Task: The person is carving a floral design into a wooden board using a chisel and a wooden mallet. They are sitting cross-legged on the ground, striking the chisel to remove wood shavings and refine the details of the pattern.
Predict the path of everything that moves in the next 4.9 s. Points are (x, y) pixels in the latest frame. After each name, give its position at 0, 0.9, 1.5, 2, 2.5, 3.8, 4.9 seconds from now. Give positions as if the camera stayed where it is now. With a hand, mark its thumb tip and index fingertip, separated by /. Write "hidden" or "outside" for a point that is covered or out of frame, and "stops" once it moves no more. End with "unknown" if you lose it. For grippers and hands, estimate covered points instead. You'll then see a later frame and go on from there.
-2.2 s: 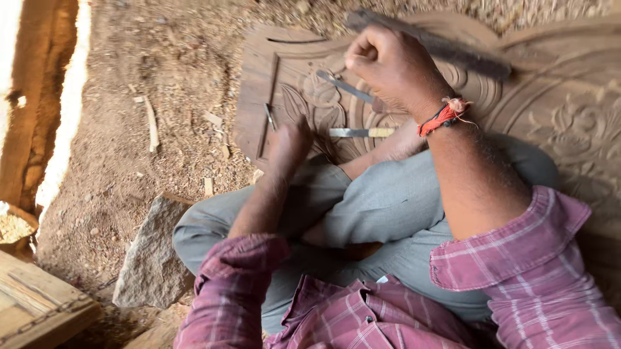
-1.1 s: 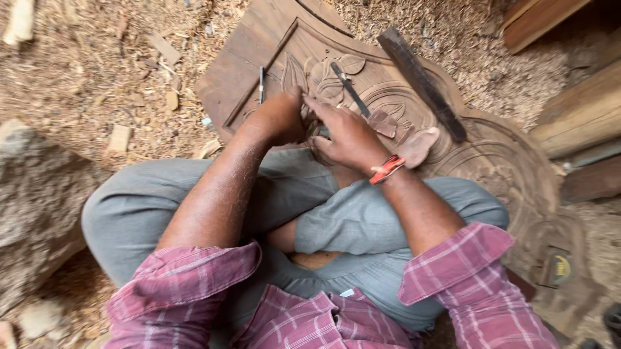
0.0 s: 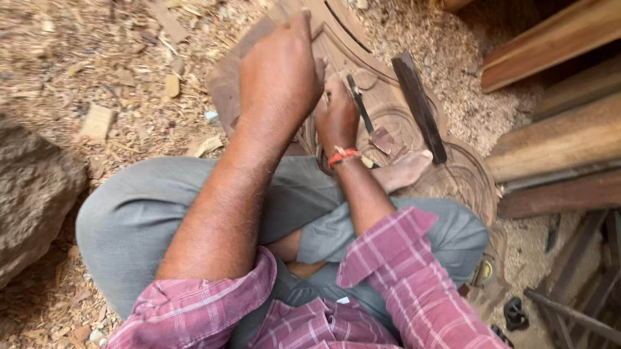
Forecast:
green and yellow folded sandpaper: (327, 97) (334, 92) (340, 88) (344, 76) (352, 102) (337, 105) hidden
left hand: (324, 61)/(300, 13) (325, 61)/(311, 37) (332, 62)/(324, 26) (334, 67)/(323, 32) (335, 69)/(325, 34) (330, 75)/(320, 48) (334, 118)/(318, 91)
right hand: (323, 93)/(326, 87) (333, 84)/(337, 73) (335, 83)/(345, 69) (342, 72)/(344, 67) (344, 107)/(349, 99) (333, 96)/(344, 88) (434, 146)/(436, 143)

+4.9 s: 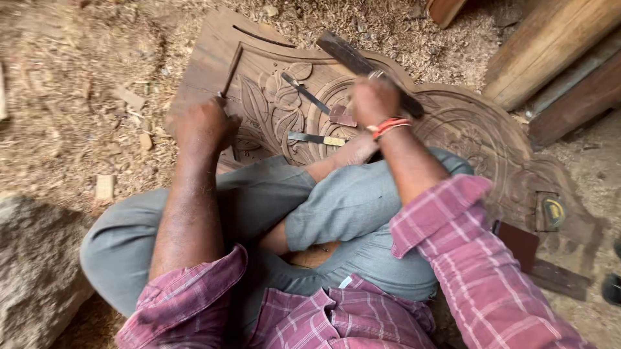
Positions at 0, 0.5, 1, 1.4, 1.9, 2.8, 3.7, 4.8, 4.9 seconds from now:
reddish-brown sandpaper piece: (343, 115) (327, 88) (264, 84) (268, 92) (274, 103) (258, 93) (264, 79) (253, 83) (255, 81)
left hand: (241, 118)/(221, 107) (213, 124)/(207, 120) (144, 44)/(127, 25) (129, 31)/(116, 11) (263, 98)/(272, 83) (246, 84)/(247, 84) (262, 95)/(240, 78) (248, 88)/(246, 81) (248, 88)/(240, 74)
right hand: (357, 97)/(358, 94) (328, 99)/(328, 84) (266, 86)/(257, 80) (264, 130)/(262, 128) (277, 90)/(266, 84) (254, 99)/(252, 83) (269, 84)/(263, 92) (252, 93)/(252, 74) (257, 88)/(253, 72)

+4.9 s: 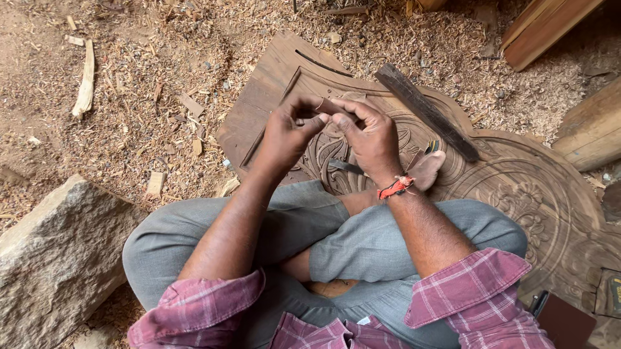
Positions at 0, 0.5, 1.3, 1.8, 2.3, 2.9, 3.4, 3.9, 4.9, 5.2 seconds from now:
reddish-brown sandpaper piece: (329, 108) (336, 105) (331, 114) (327, 118) (333, 119) (324, 113) (319, 98) (321, 90) (319, 128) (316, 120)
left hand: (326, 116)/(320, 102) (322, 99)/(314, 100) (329, 121)/(323, 106) (331, 117)/(331, 108) (320, 95)/(313, 91) (257, 52)/(251, 36) (261, 53)/(261, 39) (270, 56)/(271, 44) (274, 61)/(276, 49) (273, 62)/(276, 49)
right hand: (335, 118)/(334, 102) (332, 118)/(349, 97) (340, 114)/(333, 115) (333, 117)/(341, 115) (333, 123)/(335, 120) (324, 119)/(334, 126) (322, 105)/(329, 113) (320, 91)/(331, 104) (320, 128)/(330, 133) (319, 124)/(327, 126)

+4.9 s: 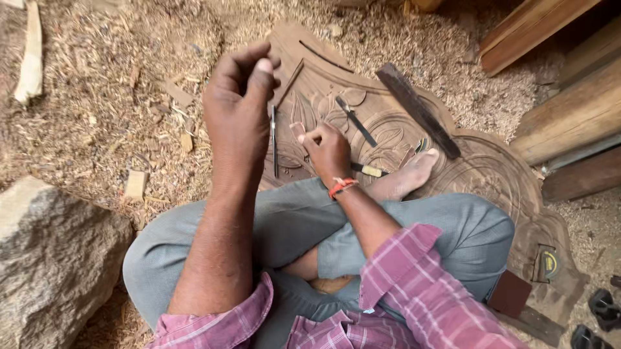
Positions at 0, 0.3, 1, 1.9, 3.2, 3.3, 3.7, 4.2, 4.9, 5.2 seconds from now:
dark wooden mallet bar: (418, 111) (418, 111) (418, 111) (418, 111) (418, 111) (418, 111) (396, 90) (366, 66) (219, 124) (228, 127)
flat steel chisel: (356, 121) (356, 121) (356, 121) (356, 121) (299, 110) (304, 112) (222, 136) (236, 134) (238, 128) (244, 127)
thin narrow steel chisel: (275, 142) (275, 142) (275, 142) (259, 138) (301, 165) stops
reddish-brown sandpaper piece: (298, 130) (294, 122) (354, 134) (367, 151) hidden hidden (371, 137) stops
left hand: (264, 63)/(264, 48) (263, 64)/(264, 48) (271, 76)/(269, 64) (259, 146)/(238, 146) (319, 125)/(321, 118) (314, 121)/(319, 117) (231, 125)/(225, 124) (246, 124)/(236, 123) (251, 121)/(237, 129) (252, 123)/(242, 129)
right hand: (296, 129)/(306, 134) (295, 125)/(303, 127) (354, 133)/(365, 139) (369, 147)/(369, 144) (314, 121)/(317, 113) (314, 122)/(318, 114) (401, 106)/(422, 83) (361, 89)/(372, 79) (231, 141)/(202, 121) (240, 142)/(206, 126)

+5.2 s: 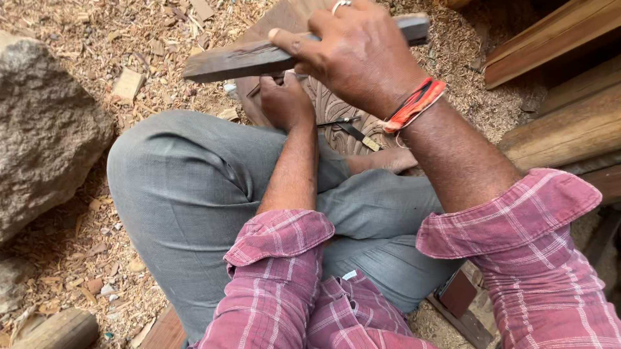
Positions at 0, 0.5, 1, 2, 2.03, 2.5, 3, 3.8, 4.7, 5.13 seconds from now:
dark wooden mallet bar: (303, 50) (305, 47) (305, 49) (307, 36) (318, 39) (310, 34) (324, 62) (341, 98) (302, 58) (367, 89)
flat steel chisel: (281, 75) (279, 77) (292, 76) (289, 61) (290, 62) (292, 56) (293, 51) (262, 94) (261, 93) (263, 84)
left hand: (290, 74)/(277, 77) (291, 70)/(280, 75) (293, 71)/(275, 71) (292, 62)/(272, 59) (293, 62)/(271, 58) (295, 53)/(283, 49) (296, 47)/(274, 44) (280, 85)/(279, 88) (276, 88)/(282, 96) (291, 83)/(292, 90)
right hand: (305, 73)/(283, 39) (306, 65)/(292, 26) (296, 64)/(275, 36) (309, 52)/(296, 21) (311, 49)/(298, 23) (323, 49)/(321, 31) unknown

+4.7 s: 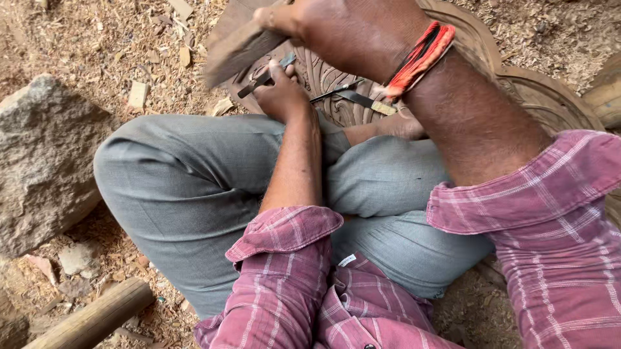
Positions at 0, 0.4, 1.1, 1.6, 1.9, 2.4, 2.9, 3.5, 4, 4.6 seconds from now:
dark wooden mallet bar: (281, 24) (370, 29) (500, 23) (504, 6) (506, 2) outside (476, 3) (411, 77) (464, 62) (437, 85)
flat steel chisel: (267, 76) (264, 66) (345, 73) (391, 99) (384, 89) stops
thin narrow steel chisel: (333, 92) (333, 92) (333, 92) (333, 92) (346, 103) (316, 63) (265, 62) (271, 66) hidden hidden
left hand: (273, 65)/(281, 71) (281, 54)/(287, 62) (357, 86)/(348, 61) (376, 112)/(383, 90) (325, 105)/(321, 105) (301, 50)/(295, 40) (235, 41)/(249, 44) (279, 53)/(293, 61) (450, 178)/(439, 162) (365, 120)/(358, 116)
right hand: (291, 34)/(275, 22) (371, 50)/(370, 8) (498, 1)/outside (506, 1)/outside outside outside (463, 8)/(458, 13) (403, 91)/(399, 86) (416, 85)/(432, 73) (415, 96)/(415, 91)

